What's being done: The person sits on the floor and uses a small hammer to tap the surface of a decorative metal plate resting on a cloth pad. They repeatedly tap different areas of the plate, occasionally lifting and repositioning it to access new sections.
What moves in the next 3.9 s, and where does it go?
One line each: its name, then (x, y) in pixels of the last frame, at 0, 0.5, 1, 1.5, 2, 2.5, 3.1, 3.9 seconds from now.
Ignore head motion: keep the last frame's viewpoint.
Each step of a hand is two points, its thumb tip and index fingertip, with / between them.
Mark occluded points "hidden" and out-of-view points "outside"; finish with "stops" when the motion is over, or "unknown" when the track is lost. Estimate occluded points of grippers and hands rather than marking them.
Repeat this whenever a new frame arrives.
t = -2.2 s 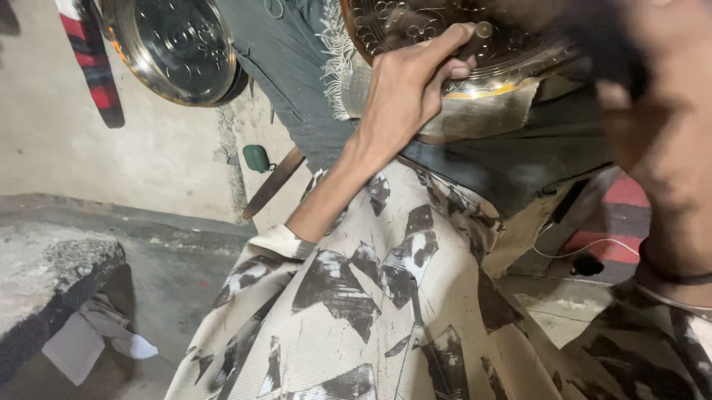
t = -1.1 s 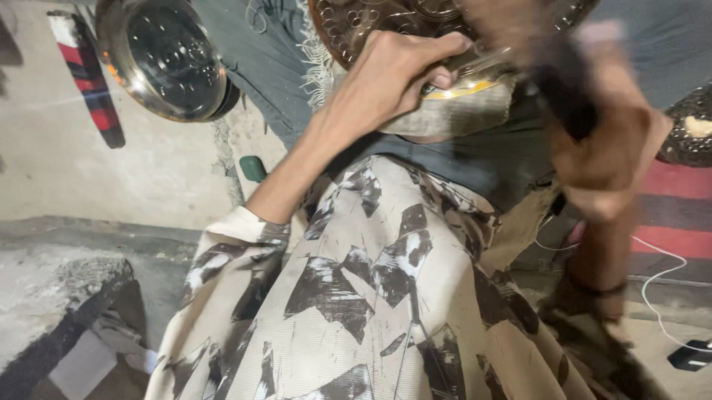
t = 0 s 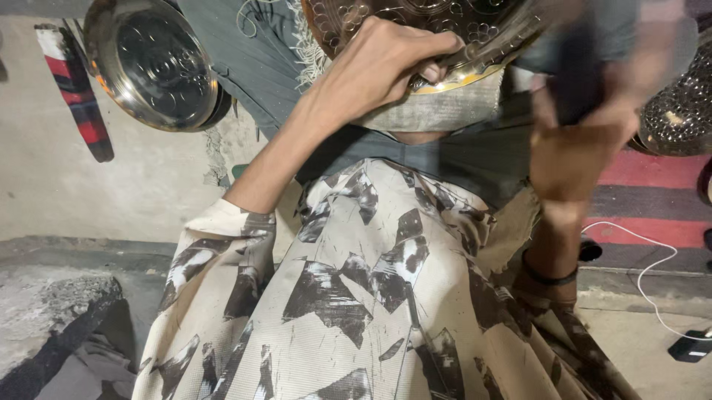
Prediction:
wooden mallet stick with black grip: (576, 56) (561, 8) (485, 6) (540, 46) (445, 141) stops
small metal punch: (454, 47) (437, 19) (378, 22) outside outside (252, 55) (225, 46) (180, 14)
engraved metal plate: (428, 17) (428, 17) (428, 17) (428, 17) outside outside outside outside
white string: hidden hidden outside outside outside (395, 57) (391, 48) (391, 48)
left hand: (419, 60)/(452, 43) (412, 47)/(429, 12) (380, 33)/(376, 14) outside outside (273, 42)/(265, 47) (268, 11)/(251, 39) outside
right hand: (519, 94)/(550, 38) (568, 58)/outside (583, 42)/outside (517, 92)/(560, 57) (458, 41)/outside (491, 73)/(483, 75) (523, 15)/outside outside

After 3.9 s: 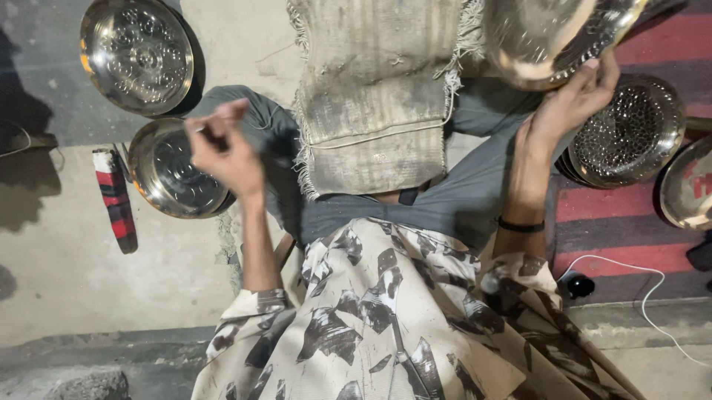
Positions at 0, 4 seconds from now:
small metal punch: (214, 138) (201, 13)
engraved metal plate: (562, 24) outside
left hand: (224, 104)/(228, 117) outside
right hand: (615, 35)/(621, 13) (463, 81)/(515, 49)

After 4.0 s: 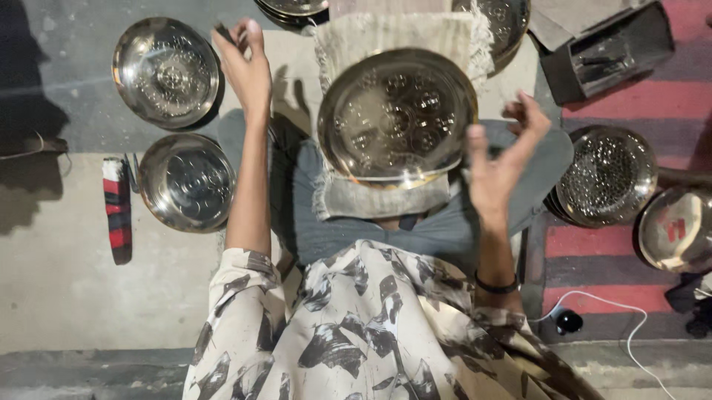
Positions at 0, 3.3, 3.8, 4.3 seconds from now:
engraved metal plate: (498, 22) outside outside outside
right hand: (475, 116)/(526, 90) outside outside (544, 58)/(532, 53)

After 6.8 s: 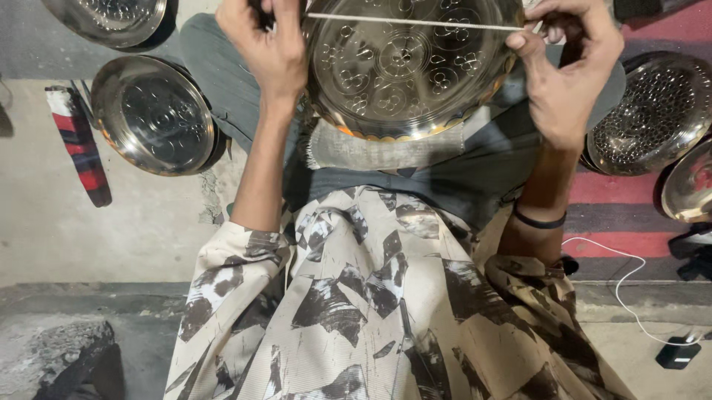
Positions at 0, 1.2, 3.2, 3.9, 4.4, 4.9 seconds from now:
wooden mallet stick with black grip: (406, 172) (406, 172) hidden (525, 101) (557, 102) (531, 120)
small metal punch: (263, 11) (189, 92) (440, 83) (453, 89) (478, 93) (477, 117)
engraved metal plate: (406, 53) (400, 67) stops
left hand: outside (188, 80)/(201, 63) (435, 100)/(443, 81) (449, 104)/(456, 82) (461, 112)/(473, 90) (455, 117)/(483, 107)
right hand: (512, 28)/(536, 18) outside unknown

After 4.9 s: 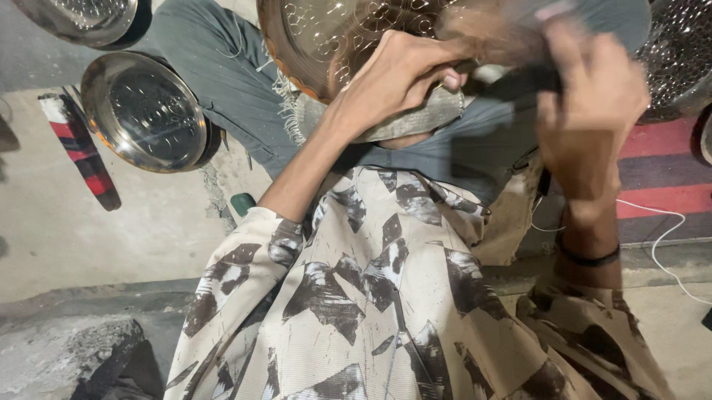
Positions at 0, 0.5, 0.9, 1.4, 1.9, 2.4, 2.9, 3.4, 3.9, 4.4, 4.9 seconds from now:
wooden mallet stick with black grip: (512, 42) (578, 9) outside outside outside (616, 6) (549, 30) outside outside outside (472, 26)
small metal punch: (465, 63) (443, 31) (433, 37) (402, 46) (421, 38) (454, 44) (434, 39) (431, 44) (405, 41) (414, 37) (444, 54)
left hand: (441, 67)/(470, 51) (429, 51)/(444, 16) (421, 54)/(432, 20) (404, 58)/(404, 36) (417, 57)/(422, 32) (433, 65)/(447, 39) (428, 58)/(433, 24) (424, 62)/(431, 33) (409, 60)/(408, 33) (410, 58)/(411, 30) (432, 73)/(441, 44)
right hand: (553, 90)/(579, 23) (543, 38)/outside (540, 30)/outside (529, 9)/outside (536, 10)/outside (540, 40)/outside (523, 63)/outside (509, 38)/outside outside (526, 39)/outside (523, 69)/outside

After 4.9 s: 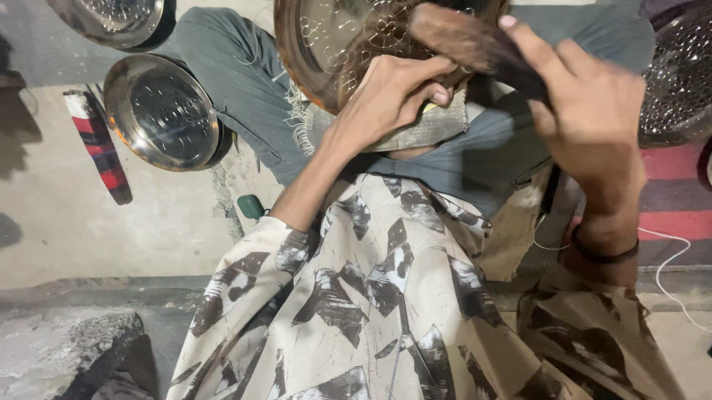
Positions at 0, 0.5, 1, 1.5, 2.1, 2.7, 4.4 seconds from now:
wooden mallet stick with black grip: (484, 50) (488, 73) (657, 45) (506, 10) outside (498, 49) (444, 24)
small metal punch: (456, 73) (452, 81) (454, 55) (424, 54) (413, 59) (460, 67) (392, 73)
left hand: (444, 90)/(454, 64) (437, 91)/(458, 69) (433, 78)/(446, 48) (425, 76)/(424, 52) (415, 79)/(415, 54) (440, 89)/(448, 68) (400, 82)/(391, 61)
right hand: (532, 91)/(567, 5) (519, 119)/(534, 59) (574, 73)/(625, 25) (533, 54)/outside (518, 22)/outside (547, 101)/(547, 39) (519, 10)/outside

